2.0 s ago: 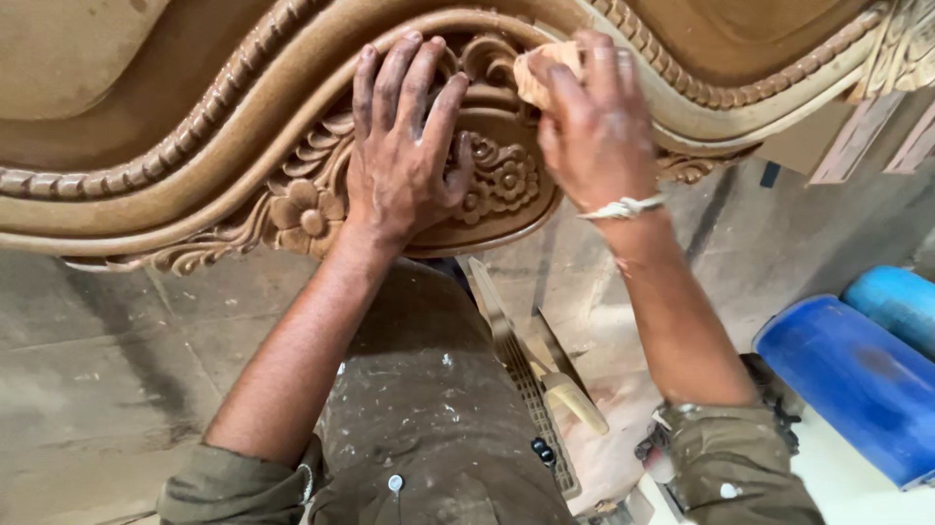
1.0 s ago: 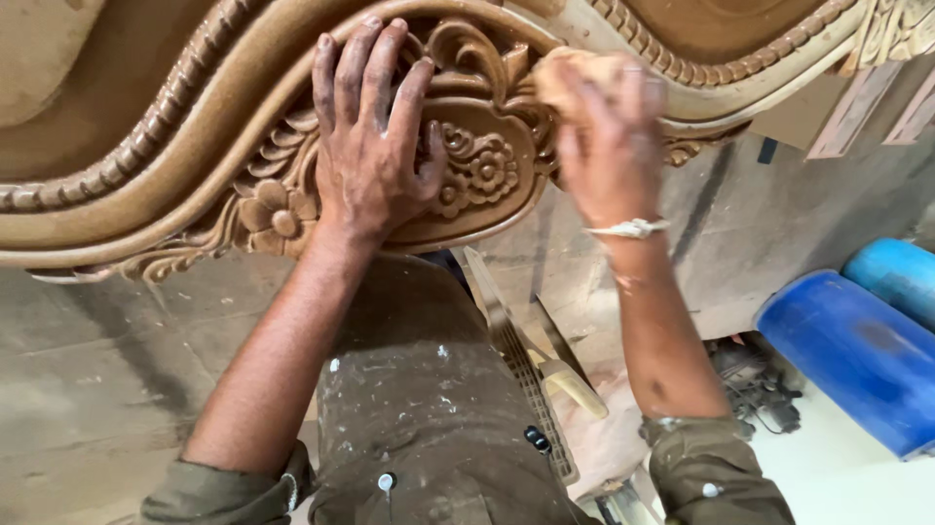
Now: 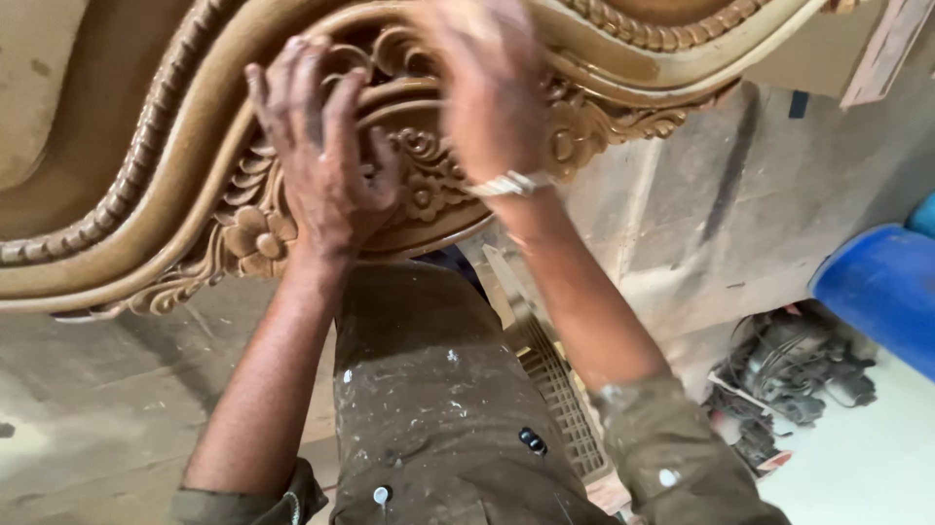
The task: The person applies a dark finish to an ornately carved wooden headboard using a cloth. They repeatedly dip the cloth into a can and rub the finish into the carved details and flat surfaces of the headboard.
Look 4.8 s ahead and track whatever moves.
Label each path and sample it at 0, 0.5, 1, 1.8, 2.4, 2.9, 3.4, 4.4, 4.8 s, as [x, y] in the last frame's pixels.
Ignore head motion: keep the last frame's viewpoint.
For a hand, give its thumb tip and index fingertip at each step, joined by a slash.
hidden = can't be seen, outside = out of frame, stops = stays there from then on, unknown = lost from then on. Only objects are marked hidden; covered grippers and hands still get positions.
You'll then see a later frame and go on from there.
crumpled tan cloth: [465, 17] [592, 72] outside outside outside [593, 103] [511, 110] outside outside
left hand: [364, 122]/[352, 63] [375, 134]/[355, 72] [365, 141]/[333, 87] [444, 188]/[438, 154] [345, 188]/[310, 165] [400, 170]/[375, 132] [394, 162]/[355, 123] [499, 186]/[497, 139] [506, 186]/[500, 138]
right hand: [479, 40]/outside [598, 100]/[586, 53] [515, 40]/outside outside outside [598, 131]/[595, 91] [518, 149]/[516, 112] [727, 51]/outside [777, 11]/outside

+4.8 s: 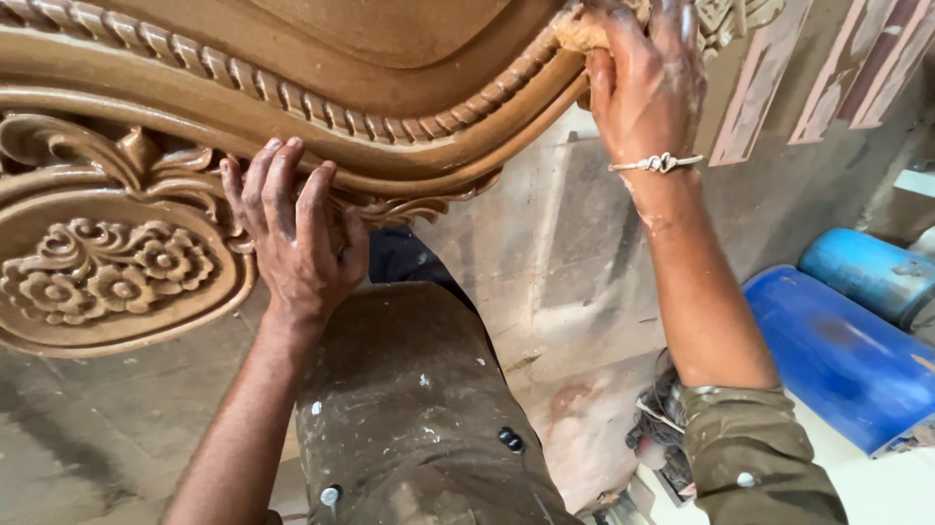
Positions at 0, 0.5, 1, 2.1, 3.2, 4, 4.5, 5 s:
crumpled tan cloth: [587, 29] [553, 77] [524, 103] [319, 47] [298, 64] [214, 24] outside [355, 94]
left hand: [347, 209]/[327, 162] [360, 219]/[338, 168] [244, 212]/[216, 178] [226, 200]/[197, 148] [236, 206]/[206, 159] [252, 209]/[229, 163] [247, 222]/[224, 184] [257, 221]/[234, 184]
right hand: [593, 67]/[584, 32] [542, 114]/[527, 71] [498, 145]/[487, 119] [303, 70]/[303, 38] [290, 85]/[272, 49] [218, 57]/[190, 17] [193, 15]/outside [377, 128]/[343, 75]

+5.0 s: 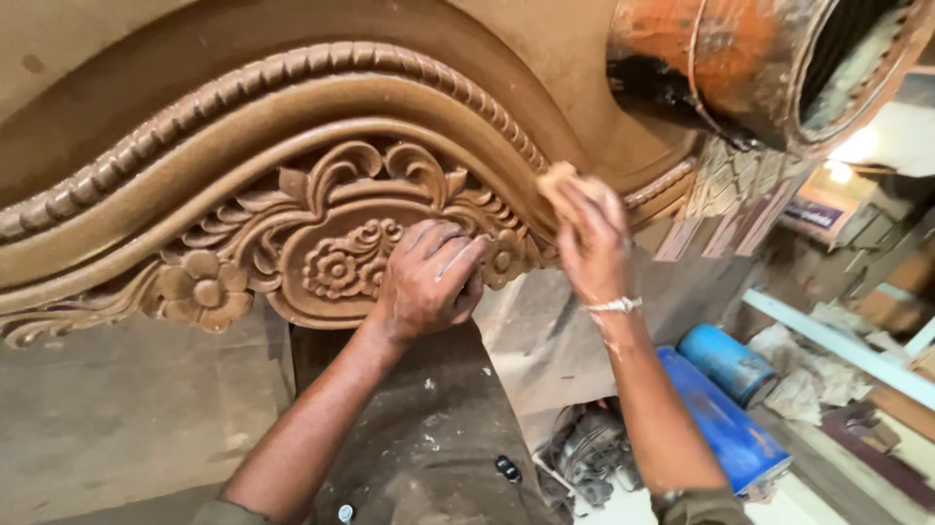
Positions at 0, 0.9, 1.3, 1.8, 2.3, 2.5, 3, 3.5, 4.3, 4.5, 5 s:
crumpled tan cloth: [564, 187] [636, 202] [579, 208] [532, 235] [542, 240] [546, 241] [576, 244] [629, 228] [516, 218] [534, 219] [523, 196]
left hand: [474, 266]/[485, 238] [468, 269]/[473, 247] [447, 276]/[454, 255] [321, 265]/[293, 237] [294, 263]/[263, 236] [293, 268]/[261, 239] [288, 258]/[264, 226] [316, 247]/[297, 222] [322, 226]/[319, 205] [324, 243]/[323, 207] [329, 235]/[329, 201]
right hand: [566, 214]/[566, 173] [650, 223]/[632, 210] [584, 234]/[587, 206] [523, 258]/[508, 227] [446, 186]/[404, 148] [560, 260]/[533, 240] [572, 254]/[600, 235] [608, 229]/[635, 215] [513, 226]/[526, 210] [521, 224]/[529, 207] [519, 212]/[531, 186]

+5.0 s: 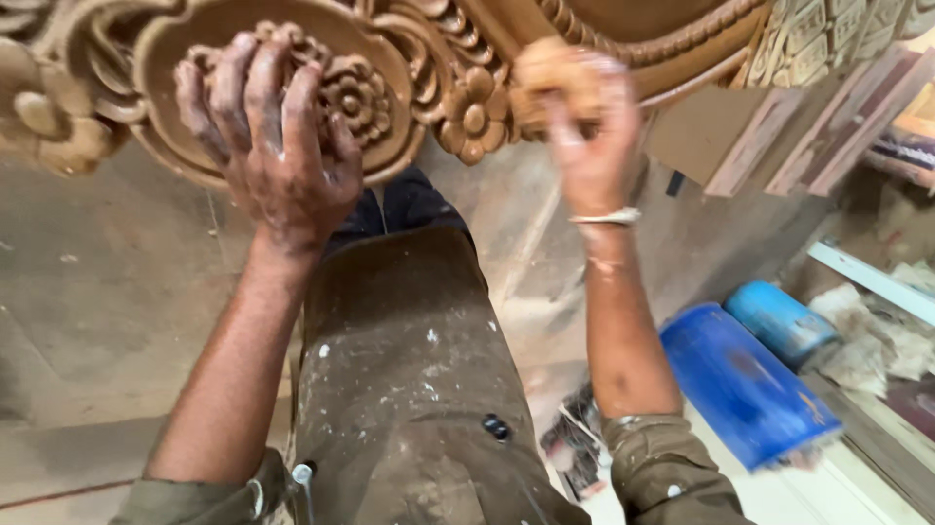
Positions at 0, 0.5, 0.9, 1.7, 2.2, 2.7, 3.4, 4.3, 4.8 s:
crumpled tan cloth: [558, 83] [517, 141] [519, 147] [468, 81] [489, 69] [444, 12] outside outside outside
right hand: [552, 108]/[569, 67] [517, 152]/[525, 111] [523, 165]/[522, 126] [472, 88]/[465, 46] [498, 103]/[488, 41] [447, 38]/outside outside outside [384, 13]/outside

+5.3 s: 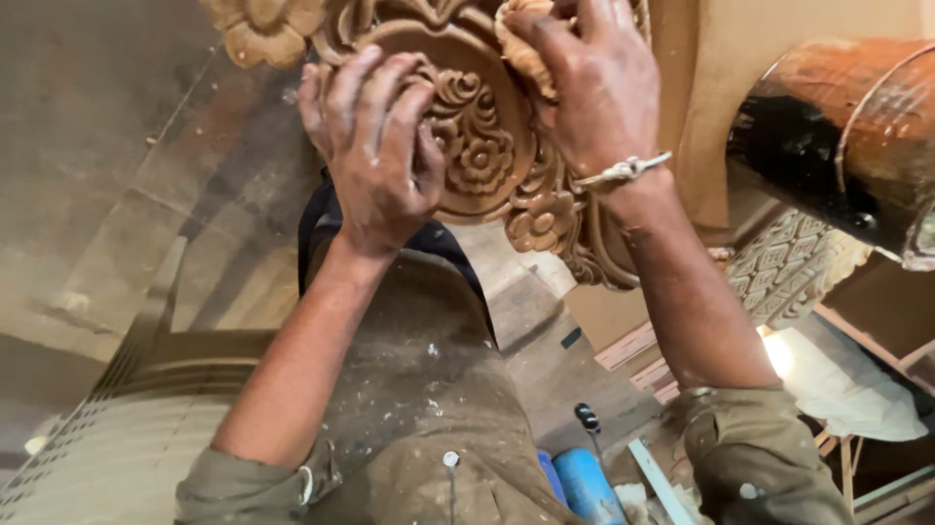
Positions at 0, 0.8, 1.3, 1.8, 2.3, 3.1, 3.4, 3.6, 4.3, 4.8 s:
crumpled tan cloth: [526, 41] [493, 106] [610, 114] [886, 219] outside [902, 28] [899, 72] [924, 44] outside [913, 51]
left hand: [422, 120]/[423, 86] [387, 95]/[340, 26] [392, 86]/[345, 11] [409, 167]/[400, 108] [507, 174]/[515, 123] [557, 190]/[550, 139] [554, 189]/[544, 142] [554, 191]/[544, 146] [553, 198]/[541, 156] [530, 209]/[524, 183]
right hand: [547, 81]/[533, 5] [511, 143]/[479, 90] [613, 166]/[618, 87] outside/[917, 162] outside [900, 19]/[905, 46] [872, 31]/[886, 62] [917, 33]/[929, 3] [918, 53]/[905, 10] [870, 54]/[860, 53]

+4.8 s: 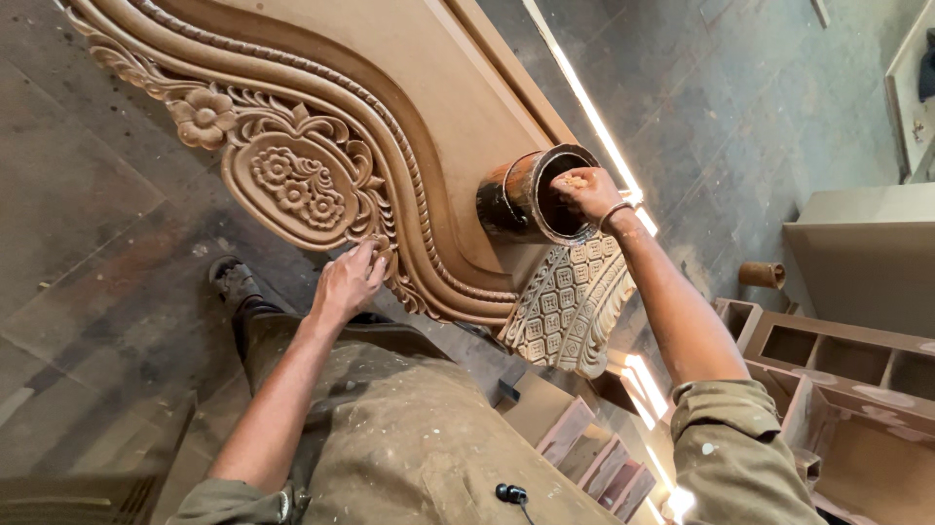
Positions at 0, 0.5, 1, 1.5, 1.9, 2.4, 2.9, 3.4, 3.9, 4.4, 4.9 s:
crumpled tan cloth: [571, 184] [558, 187] [614, 200] [598, 199] [586, 198] [557, 196] [580, 187] [428, 208] [381, 214] [402, 220] [386, 244]
left hand: [384, 256]/[381, 242] [408, 253]/[406, 236] [386, 257]/[383, 243] [385, 265]/[381, 248] [385, 257]/[384, 245] [382, 265]/[380, 248] [426, 253]/[428, 227] [426, 249]/[430, 210] [376, 243]/[382, 213] [394, 246]/[403, 222] [388, 275]/[385, 217]
right hand: [554, 184]/[553, 184] [550, 173]/[551, 191] [605, 173]/[587, 174] [538, 202]/[531, 193] [581, 182]/[574, 172] [564, 202]/[560, 185] [595, 190]/[589, 167] [427, 226]/[418, 189] [384, 255]/[363, 219] [367, 274]/[345, 247] [407, 246]/[388, 234]

